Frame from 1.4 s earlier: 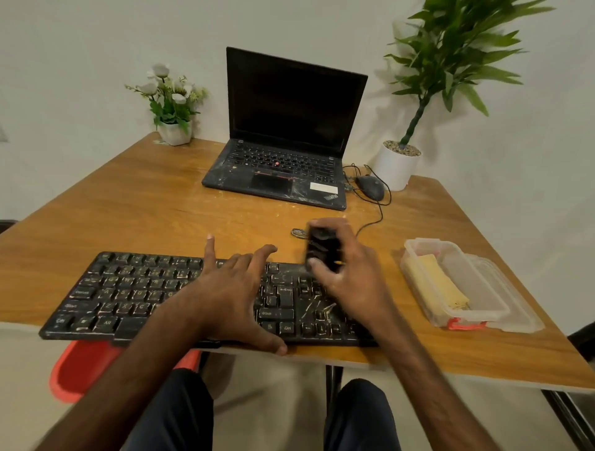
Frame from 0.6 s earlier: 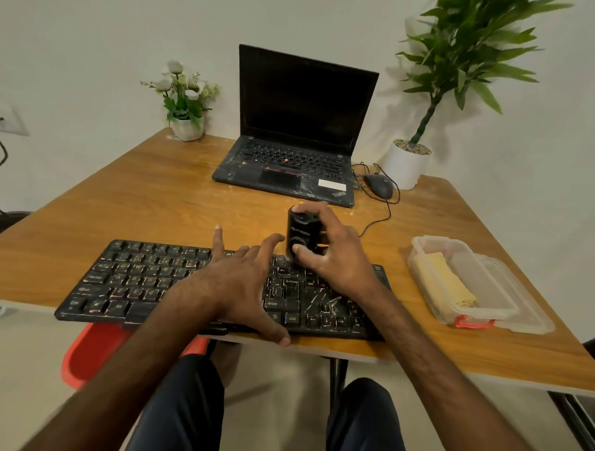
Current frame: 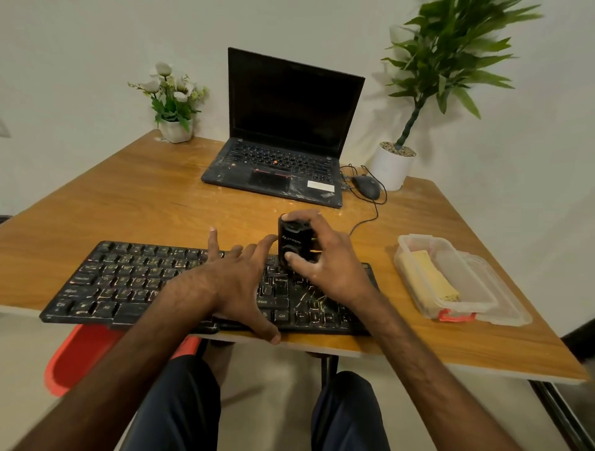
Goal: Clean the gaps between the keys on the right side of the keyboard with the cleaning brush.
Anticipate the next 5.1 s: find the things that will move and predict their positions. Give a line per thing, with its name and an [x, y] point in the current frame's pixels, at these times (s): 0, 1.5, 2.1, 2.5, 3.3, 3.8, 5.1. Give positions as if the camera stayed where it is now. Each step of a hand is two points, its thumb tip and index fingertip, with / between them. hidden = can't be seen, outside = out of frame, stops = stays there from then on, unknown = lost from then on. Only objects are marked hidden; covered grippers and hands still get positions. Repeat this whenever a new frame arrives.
black cleaning brush: [296, 243] [320, 241] [371, 245] [346, 269] [372, 292] [373, 282] [352, 285]
left hand: [281, 333]/[274, 227] [296, 337]/[288, 223] [319, 339]/[306, 233] [326, 336]/[307, 238] [319, 339]/[305, 239] [318, 339]/[304, 242] [319, 340]/[304, 245]
right hand: [288, 255]/[289, 215] [310, 253]/[319, 215] [364, 252]/[387, 217] [338, 284]/[343, 240] [361, 311]/[374, 267] [363, 298]/[372, 257] [345, 303]/[351, 258]

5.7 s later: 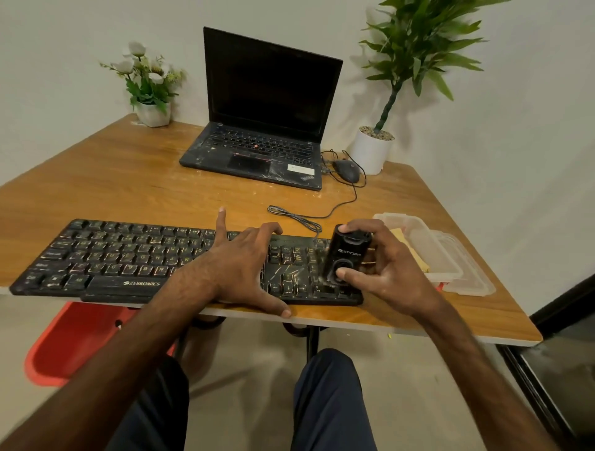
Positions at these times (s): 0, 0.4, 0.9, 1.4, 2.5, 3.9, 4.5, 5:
black cleaning brush: [345, 255] [324, 255] [324, 239] [337, 262] [335, 280] [329, 228] [327, 236] [309, 258]
right hand: [340, 273]/[344, 230] [318, 269]/[322, 226] [319, 254]/[316, 215] [331, 280]/[333, 237] [326, 297]/[334, 254] [322, 240]/[333, 201] [319, 249]/[324, 209] [301, 272]/[305, 230]

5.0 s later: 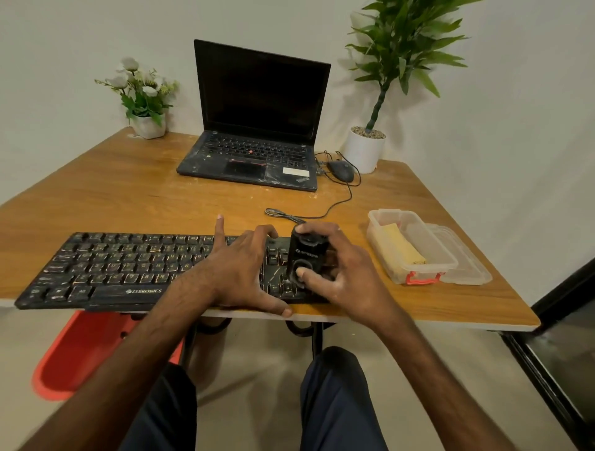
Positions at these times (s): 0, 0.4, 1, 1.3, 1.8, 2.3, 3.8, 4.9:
black cleaning brush: [306, 256] [307, 273] [291, 281] [292, 276] [302, 254] [303, 261] [270, 275] [280, 203]
left hand: [293, 310]/[277, 232] [292, 311]/[275, 233] [289, 307]/[276, 233] [291, 310]/[277, 233] [293, 310]/[276, 230] [282, 314]/[271, 230] [279, 315]/[273, 230] [251, 309]/[238, 218]
right hand: [300, 270]/[300, 229] [301, 288]/[305, 243] [283, 296]/[280, 252] [284, 290]/[280, 248] [296, 266]/[294, 225] [296, 273]/[306, 223] [270, 293]/[253, 242] [272, 220]/[266, 176]

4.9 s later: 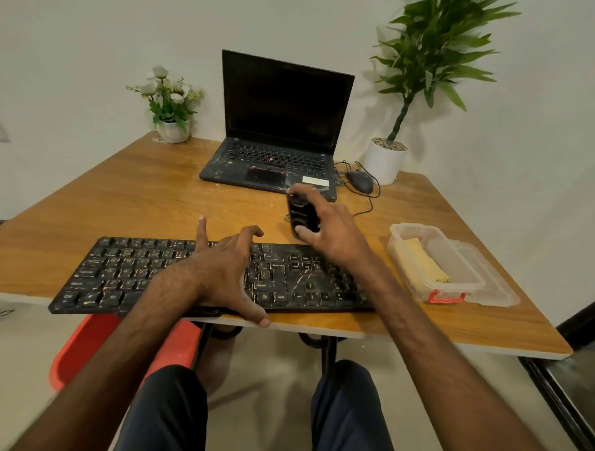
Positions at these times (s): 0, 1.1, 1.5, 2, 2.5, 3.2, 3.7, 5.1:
black cleaning brush: [303, 214] [302, 215] [334, 248] [313, 265] [308, 268] [307, 273] [351, 274] [320, 250]
left hand: [272, 319]/[261, 227] [272, 318]/[259, 226] [300, 312]/[286, 224] [295, 316]/[283, 229] [297, 318]/[297, 234] [294, 317]/[290, 231] stops
right hand: [294, 229]/[291, 187] [297, 228]/[290, 186] [327, 260]/[335, 212] [308, 274]/[302, 231] [303, 277]/[297, 233] [302, 286]/[298, 240] [343, 286]/[342, 241] [318, 259]/[313, 219]

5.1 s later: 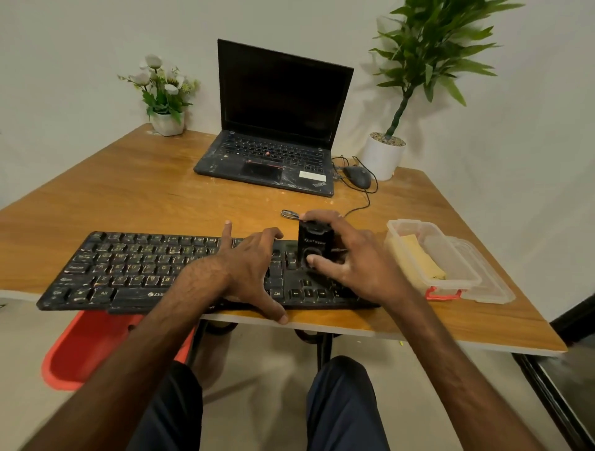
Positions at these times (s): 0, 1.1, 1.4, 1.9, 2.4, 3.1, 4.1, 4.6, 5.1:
black cleaning brush: [315, 245] [322, 229] [312, 249] [320, 228] [303, 247] [299, 243] [333, 242] [316, 225] [334, 257]
right hand: [313, 255]/[308, 214] [315, 243]/[316, 200] [310, 262]/[309, 219] [313, 241]/[314, 198] [299, 262]/[296, 217] [297, 256]/[292, 215] [328, 255]/[340, 206] [310, 241]/[310, 195] [327, 273]/[328, 225]

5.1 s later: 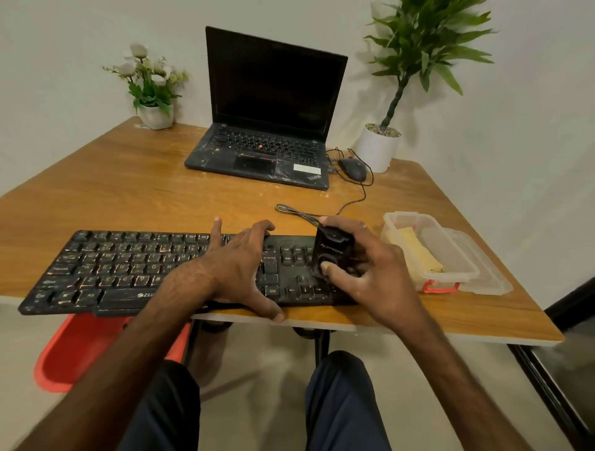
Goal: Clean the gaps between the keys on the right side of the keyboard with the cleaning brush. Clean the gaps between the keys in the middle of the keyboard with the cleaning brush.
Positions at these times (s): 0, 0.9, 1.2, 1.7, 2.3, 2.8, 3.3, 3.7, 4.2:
black cleaning brush: [331, 252] [307, 211] [321, 209] [274, 216] [319, 221] [301, 250] [288, 252] [301, 247] [294, 259]
black keyboard: [205, 271] [205, 269] [206, 270] [206, 269] [225, 262] stops
left hand: [286, 314]/[274, 219] [286, 314]/[273, 219] [285, 313]/[271, 218] [268, 314]/[259, 207] [294, 292]/[266, 210] [261, 284]/[251, 268] [254, 324]/[254, 290] [253, 319]/[252, 287] [237, 302]/[219, 255]
right hand: [323, 268]/[324, 219] [298, 223]/[303, 178] [311, 219]/[318, 178] [270, 229]/[269, 183] [313, 228]/[342, 188] [293, 263]/[309, 213] [283, 269]/[288, 217] [294, 265]/[297, 217] [288, 276]/[290, 227]

